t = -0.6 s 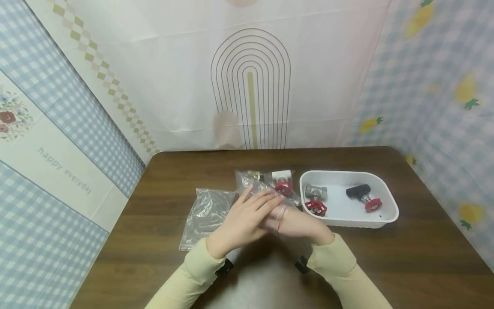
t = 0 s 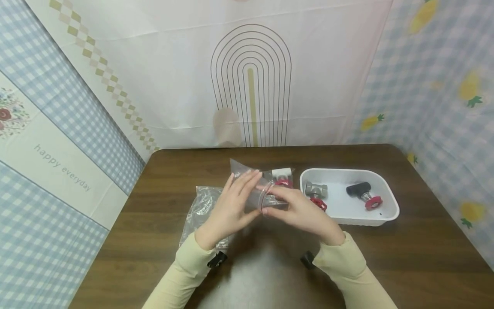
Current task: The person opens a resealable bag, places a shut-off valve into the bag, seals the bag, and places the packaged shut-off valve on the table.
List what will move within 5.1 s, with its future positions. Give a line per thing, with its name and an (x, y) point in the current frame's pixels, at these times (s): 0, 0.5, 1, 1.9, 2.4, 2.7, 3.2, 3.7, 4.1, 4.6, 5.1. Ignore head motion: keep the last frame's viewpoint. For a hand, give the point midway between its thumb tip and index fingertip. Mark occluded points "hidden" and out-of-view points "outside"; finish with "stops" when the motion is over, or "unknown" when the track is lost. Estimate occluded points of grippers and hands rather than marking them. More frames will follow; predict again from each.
clear resealable plastic bag: (249, 190) (247, 204) (241, 197) (247, 208) stops
left hand: (264, 194) (275, 202) (276, 205) (280, 213) (278, 211) (276, 209) (271, 206) (269, 204) (269, 200) stops
right hand: (261, 202) (263, 208) (260, 204) (262, 219) (264, 219) (264, 213) (332, 187) (365, 200) (365, 207) (361, 207) (359, 197)

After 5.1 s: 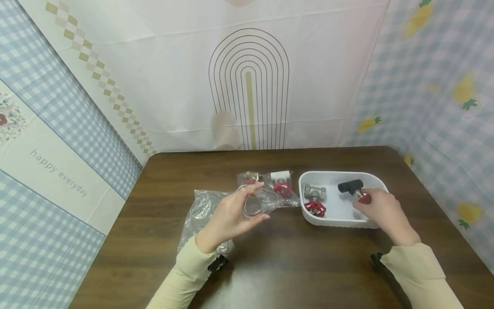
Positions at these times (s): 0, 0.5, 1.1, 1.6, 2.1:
clear resealable plastic bag: (242, 213) (249, 212) (252, 214) (253, 216) (256, 218)
black shut-off valve with red handwheel: (356, 191) (332, 181) (292, 198) (281, 210) (280, 214)
left hand: (267, 201) (267, 208) (270, 211) (271, 212) (276, 213)
right hand: (358, 199) (335, 190) (300, 204) (291, 215) (289, 216)

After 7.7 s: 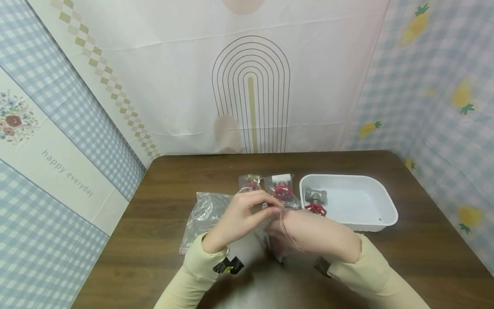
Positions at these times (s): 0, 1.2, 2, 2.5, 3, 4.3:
clear resealable plastic bag: (278, 234) (260, 216) (256, 211) (270, 210) (271, 211) (266, 218)
black shut-off valve with red handwheel: (276, 245) (258, 226) (249, 223) (279, 219) (279, 220) (263, 228)
left hand: (282, 210) (257, 192) (253, 188) (255, 190) (256, 193) (264, 196)
right hand: (282, 224) (282, 207) (283, 205) (290, 198) (292, 197) (281, 208)

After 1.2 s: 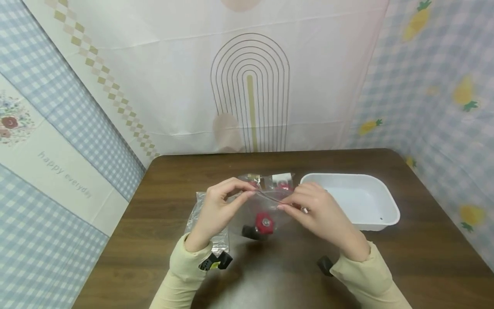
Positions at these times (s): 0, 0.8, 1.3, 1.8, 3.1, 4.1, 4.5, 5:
clear resealable plastic bag: (260, 217) (256, 212) (270, 211) (272, 212) (267, 219) stops
black shut-off valve with red handwheel: (259, 227) (249, 225) (279, 220) (279, 221) (264, 229) (269, 228) stops
left hand: (257, 192) (252, 188) (255, 191) (256, 194) (264, 197) (271, 196) stops
right hand: (283, 208) (283, 206) (291, 198) (292, 198) (281, 208) (274, 202) stops

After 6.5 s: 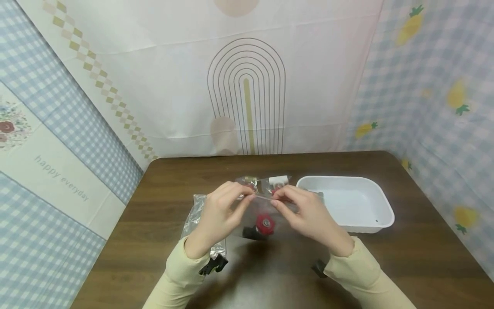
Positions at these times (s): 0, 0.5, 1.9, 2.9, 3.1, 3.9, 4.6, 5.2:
clear resealable plastic bag: (261, 220) (262, 218) (260, 225) (257, 223) (257, 225) (258, 226) (259, 226) (263, 229)
left hand: (256, 196) (254, 195) (261, 206) (254, 206) (254, 206) (253, 208) (252, 208) (276, 224)
right hand: (274, 203) (279, 203) (281, 208) (292, 211) (293, 212) (294, 218) (294, 214) (298, 213)

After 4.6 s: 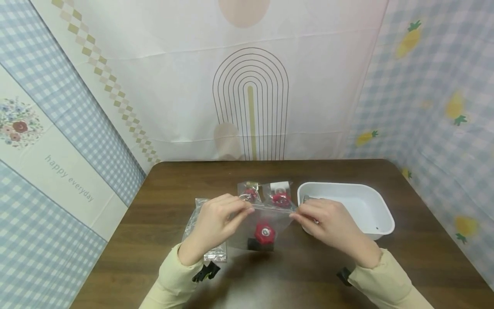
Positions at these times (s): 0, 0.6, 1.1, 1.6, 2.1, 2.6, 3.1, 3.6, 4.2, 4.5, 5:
clear resealable plastic bag: (261, 228) (265, 233) (271, 253) (290, 260) (290, 268) (285, 264) (282, 246) (279, 242) stops
black shut-off valve with red handwheel: (262, 238) (263, 239) (268, 243) (273, 246) (276, 250) (277, 248) (276, 233) (269, 228) (265, 229) stops
left hand: (255, 210) (278, 227) (304, 260) (307, 276) (270, 255) (268, 257) (269, 242) (262, 239) (244, 246) (219, 245) (201, 246)
right hand: (296, 218) (299, 217) (317, 239) (325, 243) (322, 254) (294, 268) (292, 249) (286, 244) (285, 244) (286, 244) (283, 232)

